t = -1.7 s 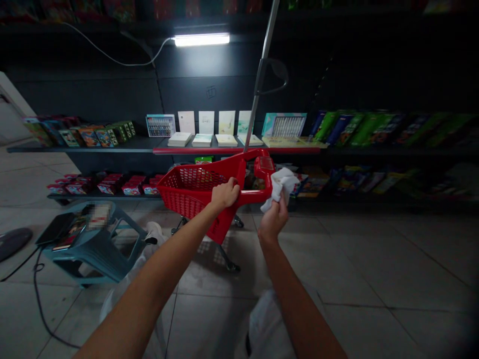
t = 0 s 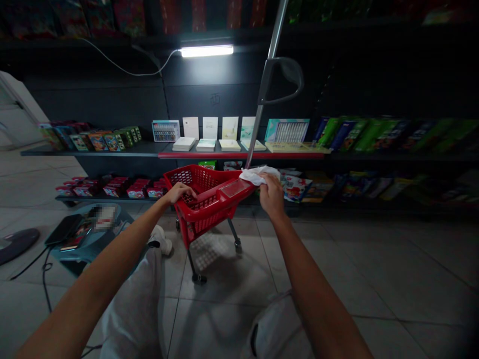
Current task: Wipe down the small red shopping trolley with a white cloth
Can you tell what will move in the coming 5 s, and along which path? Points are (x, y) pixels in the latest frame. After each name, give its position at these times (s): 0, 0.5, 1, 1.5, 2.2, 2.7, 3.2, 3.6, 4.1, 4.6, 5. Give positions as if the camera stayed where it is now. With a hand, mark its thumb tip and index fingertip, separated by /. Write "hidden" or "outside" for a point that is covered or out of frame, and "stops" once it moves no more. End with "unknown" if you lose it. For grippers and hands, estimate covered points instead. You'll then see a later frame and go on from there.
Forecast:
small red shopping trolley: (209, 199) (209, 199) (208, 201) (206, 202) (206, 201) (214, 202) (212, 200) (213, 201) (212, 202) (204, 202) (196, 203)
white cloth: (258, 176) (253, 177) (246, 180) (246, 181) (279, 181) (261, 178) (280, 187) (273, 177) (262, 156) (242, 160) (228, 176)
left hand: (189, 193)/(195, 199) (188, 193)/(192, 198) (205, 179)/(209, 181) (227, 196)/(217, 194) (202, 196)/(204, 189) (198, 188)/(196, 190) (190, 179)/(186, 188) (190, 182)/(187, 190) (187, 182)/(185, 188) (174, 177)/(174, 184) (167, 174)/(167, 176)
right hand: (263, 184)/(255, 176) (261, 180)/(254, 174) (252, 184)/(247, 181) (250, 189)/(245, 183) (289, 186)/(286, 179) (267, 180)/(263, 174) (286, 191)/(285, 193) (279, 176)/(273, 175) (262, 165)/(260, 153) (235, 168)/(234, 172) (220, 184)/(220, 185)

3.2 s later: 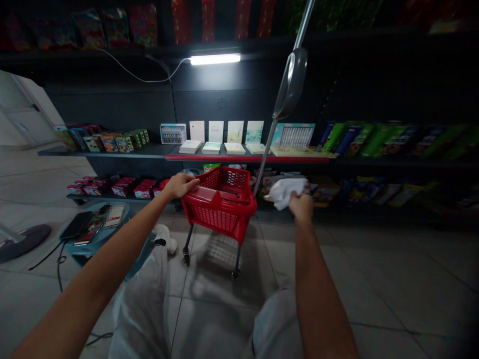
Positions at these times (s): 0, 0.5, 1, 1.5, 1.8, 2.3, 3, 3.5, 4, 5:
small red shopping trolley: (220, 201) (221, 202) (220, 203) (211, 203) (204, 204) (206, 203) (228, 198) stops
white cloth: (287, 190) (280, 180) (270, 160) (250, 164) (236, 179) (231, 183) (231, 187) (226, 195) (216, 193) (224, 195)
left hand: (200, 180)/(195, 189) (200, 183)/(196, 191) (196, 183)/(194, 189) (184, 179)/(183, 185) (178, 175)/(177, 177) (193, 183)/(195, 187) (204, 178)/(205, 182) (211, 187)/(204, 190) (216, 187)/(212, 185) (217, 179)/(210, 188)
right hand: (292, 195)/(291, 196) (286, 180)/(279, 179) (270, 169)/(268, 158) (243, 172)/(242, 175) (228, 186)/(228, 187) (225, 191)/(225, 188) (232, 197)/(229, 200) (229, 201)/(225, 190) (215, 200)/(218, 188) (228, 196)/(224, 188)

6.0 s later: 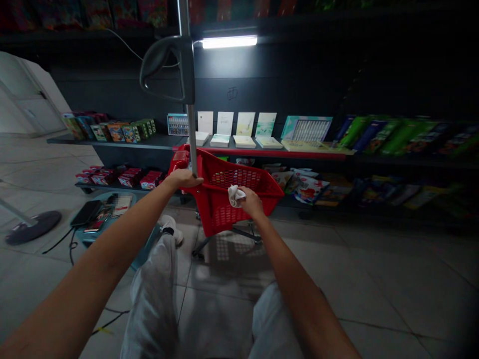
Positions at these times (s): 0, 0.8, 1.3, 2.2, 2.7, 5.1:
small red shopping trolley: (227, 193) (224, 194) (229, 196) (241, 197) (239, 197) hidden
white cloth: (236, 195) (267, 198) (224, 195) (241, 200) (267, 202) (210, 211)
right hand: (240, 197)/(235, 190) (270, 199)/(269, 198) (229, 194)/(227, 194) (248, 203)/(241, 197) (273, 206)/(266, 200) (221, 213)/(212, 206)

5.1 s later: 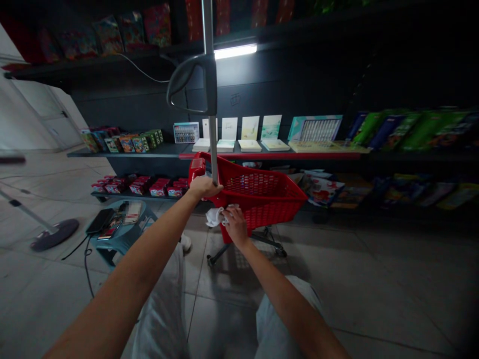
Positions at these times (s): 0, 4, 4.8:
white cloth: (216, 216) (220, 227) (255, 209)
right hand: (228, 219)/(219, 211) (224, 230)/(227, 227) (262, 211)/(263, 205)

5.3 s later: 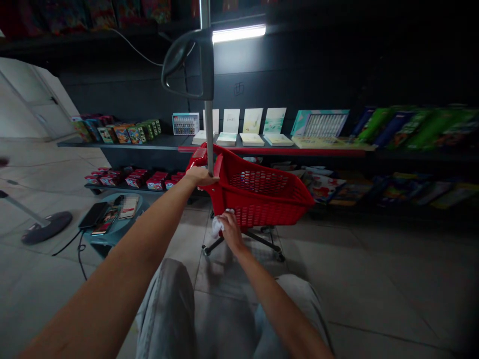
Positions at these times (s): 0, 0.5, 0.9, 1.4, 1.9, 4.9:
white cloth: (219, 223) (239, 197) (259, 194) (263, 204) (273, 202) (225, 232)
right hand: (226, 224)/(216, 218) (251, 198)/(245, 188) (271, 197)/(264, 185) (272, 203)/(267, 196) (283, 198)/(278, 193) (228, 235)/(222, 217)

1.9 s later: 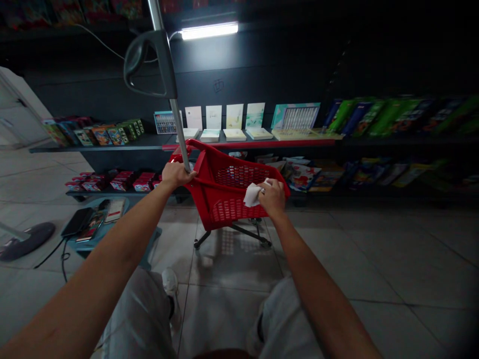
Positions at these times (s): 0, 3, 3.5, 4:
small red shopping trolley: (229, 190) hidden hidden (199, 196)
white cloth: (253, 194) (210, 226) (201, 235) (208, 238)
right hand: (261, 190)/(257, 186) (213, 228)/(206, 213) (207, 238)/(195, 227) (213, 235)/(203, 228)

